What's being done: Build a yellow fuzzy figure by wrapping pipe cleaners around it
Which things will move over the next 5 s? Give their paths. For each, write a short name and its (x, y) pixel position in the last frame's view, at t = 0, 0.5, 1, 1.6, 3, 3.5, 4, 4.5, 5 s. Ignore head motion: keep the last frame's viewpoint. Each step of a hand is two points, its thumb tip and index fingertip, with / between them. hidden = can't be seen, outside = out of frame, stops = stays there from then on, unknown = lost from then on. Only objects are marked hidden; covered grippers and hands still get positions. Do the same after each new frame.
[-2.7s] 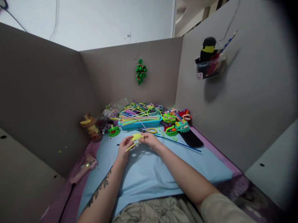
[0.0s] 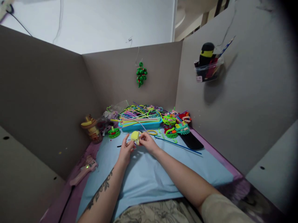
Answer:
yellow fuzzy pipe-cleaner figure: (136, 136) (135, 138) (135, 139) (137, 140) (133, 142) (134, 143) (135, 142) (136, 143) (136, 146)
left hand: (135, 141)/(129, 135) (135, 141)/(131, 136) (137, 144)/(133, 136) (138, 145)/(134, 136) (131, 142)/(128, 140) (134, 143)/(130, 142) (135, 142)/(132, 141) (135, 143)/(134, 142) (136, 145)/(135, 146)
right hand: (139, 141)/(141, 138) (141, 138)/(140, 135) (140, 137)/(141, 137) (140, 137)/(141, 140) (138, 141)/(139, 139) (138, 142)/(138, 143) (137, 141)/(138, 144) stops

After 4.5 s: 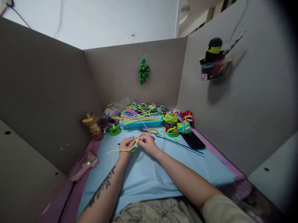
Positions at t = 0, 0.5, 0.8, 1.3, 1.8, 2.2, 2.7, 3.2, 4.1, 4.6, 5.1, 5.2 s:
yellow fuzzy pipe-cleaner figure: (136, 141) (137, 144) (137, 144) (139, 146) (141, 146) (141, 146) (141, 136) (136, 138) (135, 142) (135, 141) (136, 136) (136, 136)
left hand: (136, 141)/(135, 139) (137, 143)/(136, 144) (138, 143)/(138, 144) (140, 144)/(139, 146) (140, 145)/(140, 145) (141, 145)/(140, 146) (140, 141)/(134, 136) (134, 139)/(131, 135) (137, 142)/(134, 133) (136, 140)/(131, 133) stops
right hand: (138, 141)/(139, 143) (140, 142)/(140, 143) (139, 142)/(139, 143) (138, 142)/(139, 143) (140, 140)/(140, 142) (140, 141)/(140, 143) (144, 134)/(145, 133) (140, 136)/(139, 137) (139, 138)/(140, 139) (138, 141)/(140, 143) (141, 137)/(141, 138) (139, 138)/(140, 139)

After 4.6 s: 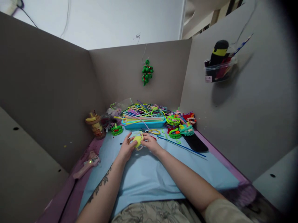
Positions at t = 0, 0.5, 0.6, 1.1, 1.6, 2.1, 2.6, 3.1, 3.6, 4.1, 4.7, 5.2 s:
yellow fuzzy pipe-cleaner figure: (137, 141) (138, 136) (138, 136) (139, 138) (140, 140) (140, 134) (139, 136) (138, 135) (138, 136) (136, 139) stops
left hand: (138, 140)/(133, 133) (138, 139)/(133, 133) (138, 140)/(134, 134) (139, 141)/(136, 135) (139, 142)/(138, 136) (140, 141)/(136, 138) (140, 143)/(136, 138) (138, 140)/(134, 134) (137, 141)/(131, 134) (140, 142)/(134, 134) (141, 143)/(136, 134) (139, 143)/(137, 135)
right hand: (140, 142)/(142, 143) (143, 137)/(143, 139) (141, 138)/(142, 139) (145, 134)/(145, 135) (144, 136)/(147, 140) (144, 134)/(144, 136) (143, 135)/(143, 137) (142, 136)/(143, 138) (143, 137)/(143, 139) (142, 139)/(143, 141) (142, 139)/(145, 142) (149, 134)/(149, 128)

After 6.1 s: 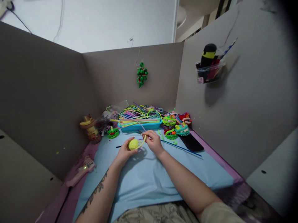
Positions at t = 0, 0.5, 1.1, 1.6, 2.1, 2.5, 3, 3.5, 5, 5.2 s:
yellow fuzzy pipe-cleaner figure: (134, 145) (136, 147) (137, 149) (138, 148) (133, 143) (132, 143) (131, 143) (125, 140) (133, 142) (133, 142)
left hand: (139, 150)/(135, 138) (140, 154)/(138, 140) (140, 157)/(140, 142) (141, 156)/(139, 143) (137, 149)/(133, 137) (136, 148)/(132, 138) (135, 147)/(132, 137) (129, 143)/(124, 135) (135, 146)/(132, 136) (135, 145)/(132, 136)
right hand: (145, 136)/(141, 135) (143, 136)/(142, 136) (142, 139)/(143, 137) (140, 144)/(140, 141) (137, 152)/(136, 135) (137, 149)/(135, 136) (139, 143)/(139, 144) (134, 152)/(134, 152) (138, 141)/(141, 142) (138, 143)/(140, 144)

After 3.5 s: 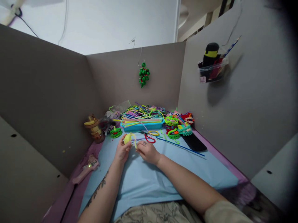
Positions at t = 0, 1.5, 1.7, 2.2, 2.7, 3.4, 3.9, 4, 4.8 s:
yellow fuzzy pipe-cleaner figure: (128, 139) (136, 141) (136, 141) (136, 143) (135, 143) (136, 142) stops
left hand: (132, 142)/(127, 135) (138, 145)/(134, 135) (138, 144)/(134, 136) (137, 144)/(134, 137) (136, 144)/(134, 137) (134, 145)/(133, 136) (137, 144)/(135, 137) (138, 146)/(136, 136) (140, 146)/(138, 138)
right hand: (137, 151)/(137, 151) (141, 140)/(143, 141) (141, 142)/(143, 143) (142, 143)/(142, 144) (141, 143)/(142, 144) (142, 144)/(142, 144) (142, 142)/(143, 143) (142, 141)/(143, 143) (142, 140)/(143, 140)

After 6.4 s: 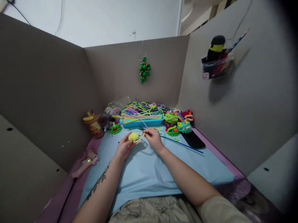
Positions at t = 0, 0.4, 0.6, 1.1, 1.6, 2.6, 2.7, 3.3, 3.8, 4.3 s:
left hand: (134, 139)/(132, 133) (135, 140)/(132, 132) (135, 140)/(133, 132) (139, 144)/(135, 133) (137, 142)/(132, 132) (133, 138)/(128, 132) (134, 138)/(130, 131) (136, 140)/(133, 132) (137, 141)/(134, 132) (132, 137)/(130, 132)
right hand: (145, 133)/(142, 133) (145, 135)/(143, 134) (146, 132)/(146, 132) (144, 134)/(145, 133) (137, 145)/(138, 130) (139, 138)/(140, 136) (139, 139)/(139, 134) (141, 136)/(140, 136) (141, 136)/(138, 136) (139, 137)/(139, 139)

